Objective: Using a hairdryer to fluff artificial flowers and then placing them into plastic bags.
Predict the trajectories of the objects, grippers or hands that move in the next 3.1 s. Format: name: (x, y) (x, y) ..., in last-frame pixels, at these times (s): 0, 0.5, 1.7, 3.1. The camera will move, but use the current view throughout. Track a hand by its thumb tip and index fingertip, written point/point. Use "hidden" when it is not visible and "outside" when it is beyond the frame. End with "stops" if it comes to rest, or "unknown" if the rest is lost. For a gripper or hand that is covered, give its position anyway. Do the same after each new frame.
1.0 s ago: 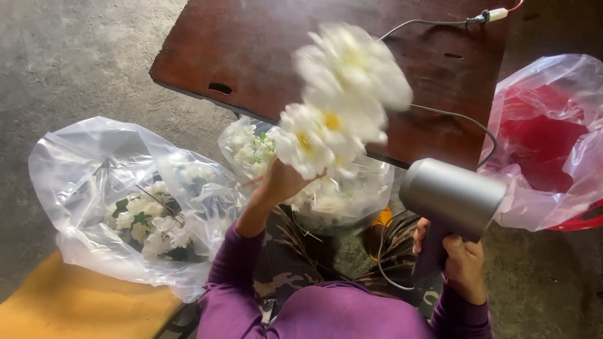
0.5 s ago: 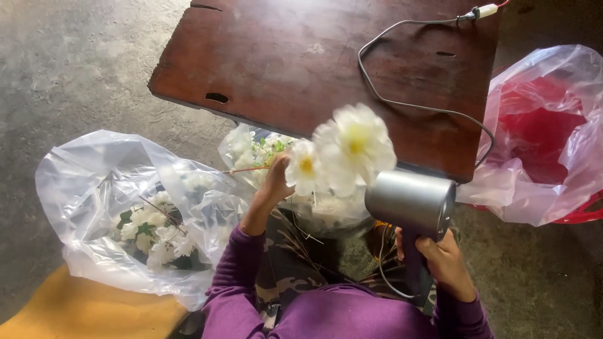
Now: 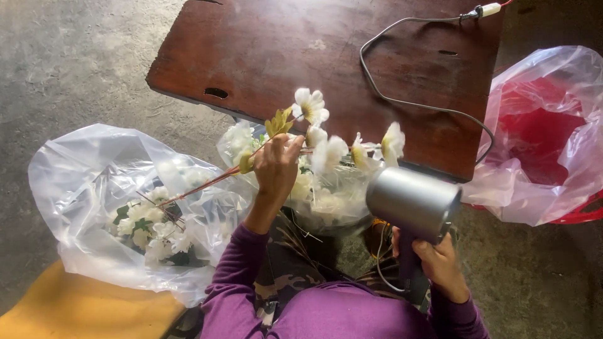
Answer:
white artificial flower bunch: (320, 143) (318, 143) (286, 121) (278, 143)
silver hairdryer: (413, 212) (438, 202) (455, 202) (381, 222)
left hand: (289, 142)/(300, 136) (286, 146)/(297, 137) (294, 164)/(292, 151) (291, 156)/(304, 154)
right hand: (413, 240)/(395, 233) (438, 226)/(415, 226) (449, 227)/(424, 229) (391, 247)/(382, 252)

